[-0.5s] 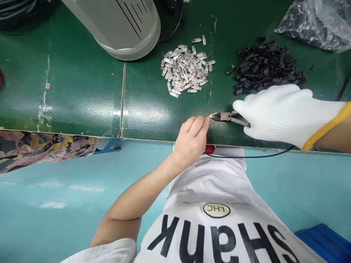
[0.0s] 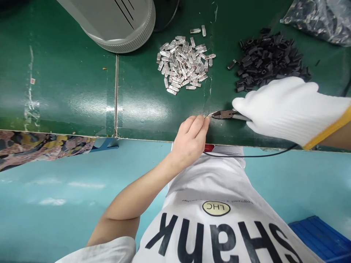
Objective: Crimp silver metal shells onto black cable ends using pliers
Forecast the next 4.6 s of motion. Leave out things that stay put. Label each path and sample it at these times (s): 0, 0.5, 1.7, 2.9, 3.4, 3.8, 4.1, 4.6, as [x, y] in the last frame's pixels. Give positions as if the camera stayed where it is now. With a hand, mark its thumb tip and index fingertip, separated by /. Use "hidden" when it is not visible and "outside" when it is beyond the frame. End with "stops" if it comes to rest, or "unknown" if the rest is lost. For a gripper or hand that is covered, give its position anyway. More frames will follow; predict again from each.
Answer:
metal pliers with gray handles: [227, 114] [226, 114] hidden hidden [225, 123] [223, 121] stops
black cable with silver shell tip: [256, 156] [258, 158] [255, 154] [258, 158] [265, 157] [257, 156] [258, 155] [262, 154]
left hand: [201, 131]/[212, 117] [201, 132]/[214, 117] [200, 131]/[212, 115] [202, 121]/[209, 114] [207, 122]/[213, 119] [207, 121]/[211, 120] [205, 120]/[209, 120] [203, 120]/[209, 121]

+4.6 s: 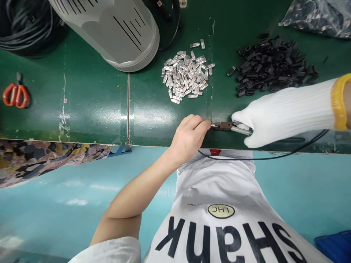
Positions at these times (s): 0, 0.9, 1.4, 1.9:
black cable with silver shell tip: [266, 159] [259, 160] [258, 162] [265, 163]

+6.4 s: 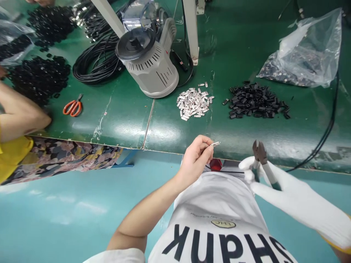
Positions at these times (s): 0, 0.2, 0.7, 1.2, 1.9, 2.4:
metal pliers with gray handles: [262, 156] [244, 147] [227, 139] stops
black cable with silver shell tip: [241, 172] [246, 170] [246, 170] [247, 169] [247, 166] [243, 163]
left hand: [215, 146]/[214, 147] [213, 142]/[216, 143] [210, 139]/[213, 140] [210, 138]/[212, 140] [209, 138]/[211, 141] [211, 140]/[209, 137]
right hand: [251, 182]/[245, 167] [258, 160]/[252, 148] [247, 142]/[249, 133] unknown

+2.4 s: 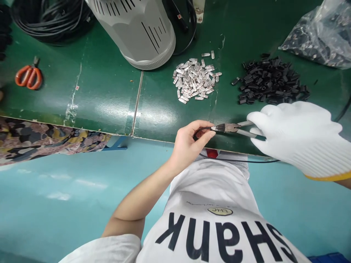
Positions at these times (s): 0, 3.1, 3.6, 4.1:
metal pliers with gray handles: [231, 128] hidden hidden [234, 155]
black cable with silver shell tip: [255, 161] [249, 167] [248, 167] [242, 167]
left hand: [216, 132]/[213, 127] [219, 147]/[219, 155] [222, 154]/[220, 162] [223, 154]/[219, 162]

